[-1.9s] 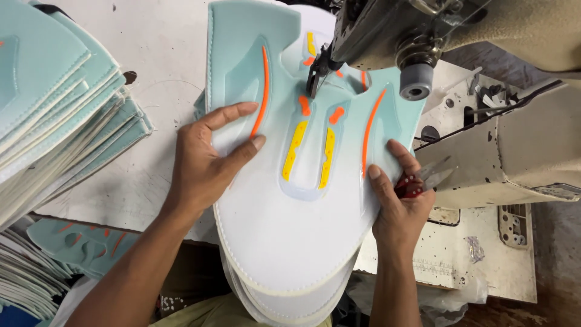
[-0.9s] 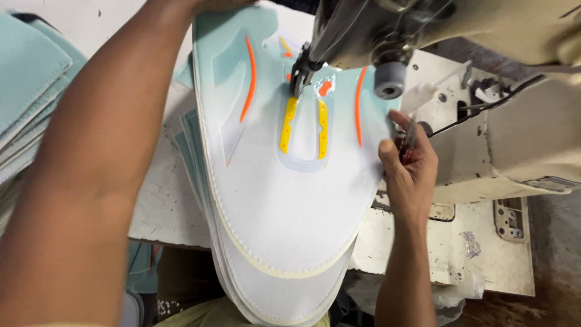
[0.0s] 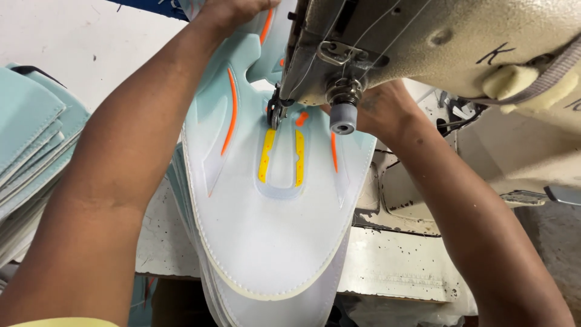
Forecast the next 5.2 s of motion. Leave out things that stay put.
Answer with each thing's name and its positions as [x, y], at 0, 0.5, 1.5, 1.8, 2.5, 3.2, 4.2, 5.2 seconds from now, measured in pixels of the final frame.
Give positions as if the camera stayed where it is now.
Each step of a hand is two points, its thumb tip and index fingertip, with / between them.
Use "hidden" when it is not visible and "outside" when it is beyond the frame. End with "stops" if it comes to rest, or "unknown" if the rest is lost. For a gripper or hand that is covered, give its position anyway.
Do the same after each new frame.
red-handled thread snips: [397, 147] [402, 134] [385, 162] [385, 155] [349, 224] [399, 214] [395, 229] [390, 179]
mint and white shoe upper: [281, 163] [281, 163] [295, 150] [295, 139] [309, 141] [304, 150] [285, 171] [276, 136]
right hand: [325, 106]/[331, 92] [374, 137]/[390, 132] [350, 169]/[352, 145] [350, 157]/[352, 134] [315, 219]/[325, 189] [374, 199]/[368, 184] [356, 221]/[378, 187] [355, 174]/[372, 150]

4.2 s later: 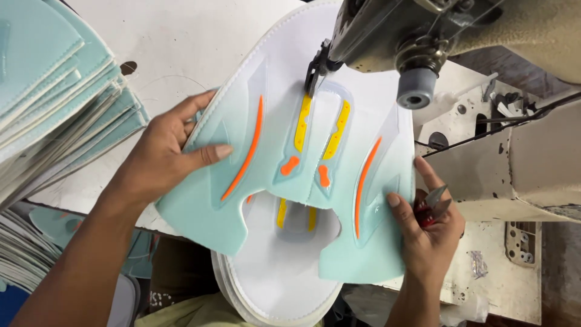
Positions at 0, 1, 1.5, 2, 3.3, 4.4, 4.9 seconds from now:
red-handled thread snips: [430, 209] [435, 154] [389, 244] [392, 261] [390, 243] [429, 179] [447, 175]
mint and white shoe upper: [322, 123] [324, 75] [329, 79] [329, 79] [329, 79] [329, 79] [305, 40]
mint and white shoe upper: [296, 223] [296, 223] [296, 223] [296, 246] [291, 200] [319, 139] [330, 130]
left hand: [229, 153]/[227, 98] [239, 82]/[235, 29] [222, 239]/[198, 197] [244, 252]/[216, 210] [245, 168]/[244, 135] [269, 108]/[262, 77] [206, 50]/[212, 31]
right hand: [387, 194]/[417, 162] [397, 142]/[419, 119] [372, 237]/[382, 222] [357, 252]/[380, 224] [344, 239]/[364, 207] [375, 171]/[390, 139] [415, 167]/[430, 135]

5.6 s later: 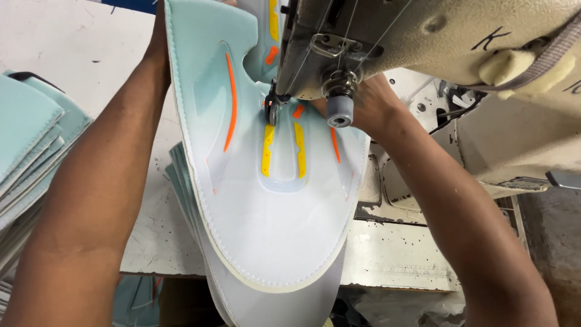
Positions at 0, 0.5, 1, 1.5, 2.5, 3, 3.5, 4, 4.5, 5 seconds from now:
red-handled thread snips: hidden hidden hidden [386, 185] [374, 137] [370, 178] [311, 241] [405, 102] [398, 134] [382, 208]
mint and white shoe upper: [268, 32] [276, 24] [229, 25] hidden hidden hidden hidden hidden hidden hidden
mint and white shoe upper: [283, 156] [283, 156] [283, 156] [288, 175] [283, 132] [292, 128] [302, 149] [300, 142] [297, 147] [278, 153]
left hand: outside/[228, 8] outside outside [251, 224]/[244, 182] [248, 165]/[241, 128] [245, 136]/[250, 101] [270, 216]/[239, 170] [256, 173]/[245, 134] [242, 145]/[244, 100] [204, 189]/[195, 142]
right hand: [312, 97]/[309, 86] [312, 87]/[304, 78] [348, 102]/[361, 99] [347, 186]/[350, 161] [339, 141]/[341, 122] [334, 177]/[337, 152] [292, 230]/[309, 197] [393, 96]/[392, 92] [368, 147]/[374, 144] [347, 201]/[362, 169]

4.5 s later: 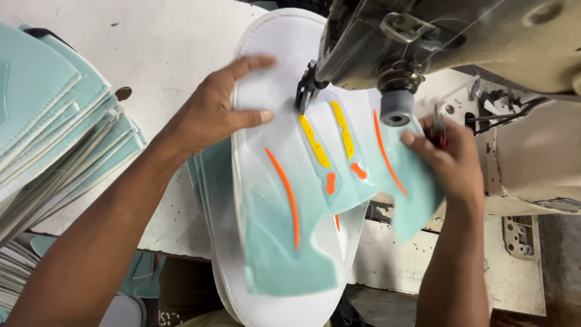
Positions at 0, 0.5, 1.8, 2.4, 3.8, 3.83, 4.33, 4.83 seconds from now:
red-handled thread snips: [438, 130] [413, 207] [376, 244] [400, 280] [399, 243] [399, 238] [407, 189] [420, 173]
mint and white shoe upper: [327, 132] [308, 136] [307, 75] stops
mint and white shoe upper: [281, 307] [281, 307] [281, 307] [286, 279] [290, 211] [290, 206] [301, 169] [314, 160]
left hand: [270, 123]/[278, 73] [225, 166]/[219, 114] [225, 247]/[200, 210] [218, 271]/[190, 221] [236, 180]/[234, 154] [237, 178]/[236, 152] [250, 144]/[247, 118] [192, 85]/[181, 62]
right hand: [402, 141]/[408, 137] [375, 196]/[394, 163] [360, 237]/[369, 220] [350, 276]/[360, 245] [348, 232]/[359, 203] [349, 230]/[361, 201] [360, 187]/[369, 159] [371, 171]/[379, 147]

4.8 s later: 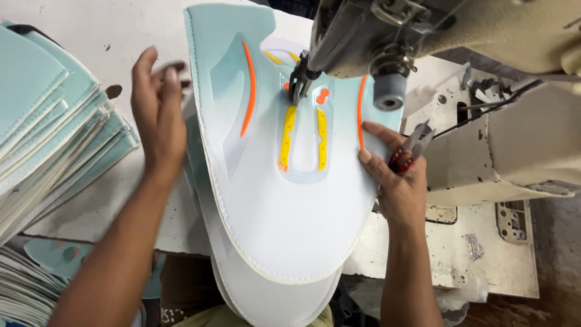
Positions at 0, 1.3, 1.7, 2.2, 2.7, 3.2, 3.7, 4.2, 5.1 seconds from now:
red-handled thread snips: [409, 152] hidden [400, 166] [403, 131] [405, 111] [369, 187] [298, 276] [421, 73] [407, 181]
mint and white shoe upper: [304, 145] [298, 134] [299, 150] [304, 117] [310, 96] [324, 97] [320, 114] [321, 113] [305, 114]
left hand: [174, 74]/[161, 50] outside [253, 203]/[243, 151] [265, 162]/[257, 119] [270, 125]/[268, 83] [262, 88]/[266, 45] [277, 156]/[263, 118] [261, 129]/[269, 93] [223, 134]/[215, 86]
right hand: [361, 152]/[367, 128] [400, 74]/[408, 62] [364, 171]/[366, 141] [361, 139]/[365, 110] [366, 119]/[370, 106] [336, 181]/[339, 156] [306, 256]/[290, 232] [409, 74]/[414, 63] [369, 172]/[393, 139]

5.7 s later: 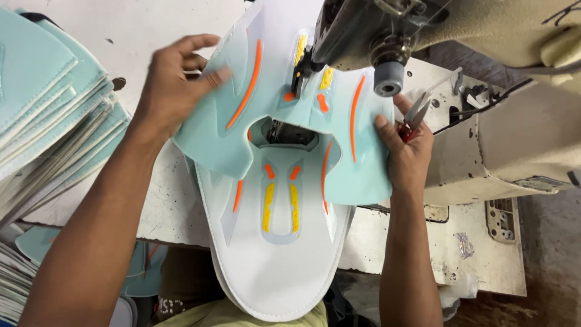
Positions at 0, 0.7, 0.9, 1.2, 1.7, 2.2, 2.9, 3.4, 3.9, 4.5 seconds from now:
red-handled thread snips: [411, 122] [377, 237] [369, 234] [340, 296] [410, 219] [395, 180] [416, 130] [380, 106] [398, 132] [419, 163]
mint and white shoe upper: [311, 68] [306, 81] [306, 81] [306, 81] [306, 81] [306, 81] [306, 81] [288, 53] outside hidden
mint and white shoe upper: [281, 212] [275, 233] [268, 242] [212, 316] [286, 214] [284, 178] [306, 144] [307, 138] [307, 138] [309, 156]
left hand: [226, 76]/[218, 44] [237, 247]/[198, 208] [230, 241]/[167, 182] [146, 311]/[139, 274] [237, 194]/[239, 157] [241, 156]/[239, 126] [254, 125]/[231, 84] [223, 54]/[220, 57] outside [247, 191]/[218, 126]
right hand: [383, 120]/[393, 101] [346, 235]/[361, 212] [342, 238]/[358, 212] [301, 297]/[311, 267] [365, 203]/[382, 186] [354, 165]/[367, 149] [376, 126]/[384, 113] [379, 110]/[388, 101] [341, 57]/[334, 41] [398, 171]/[401, 137]

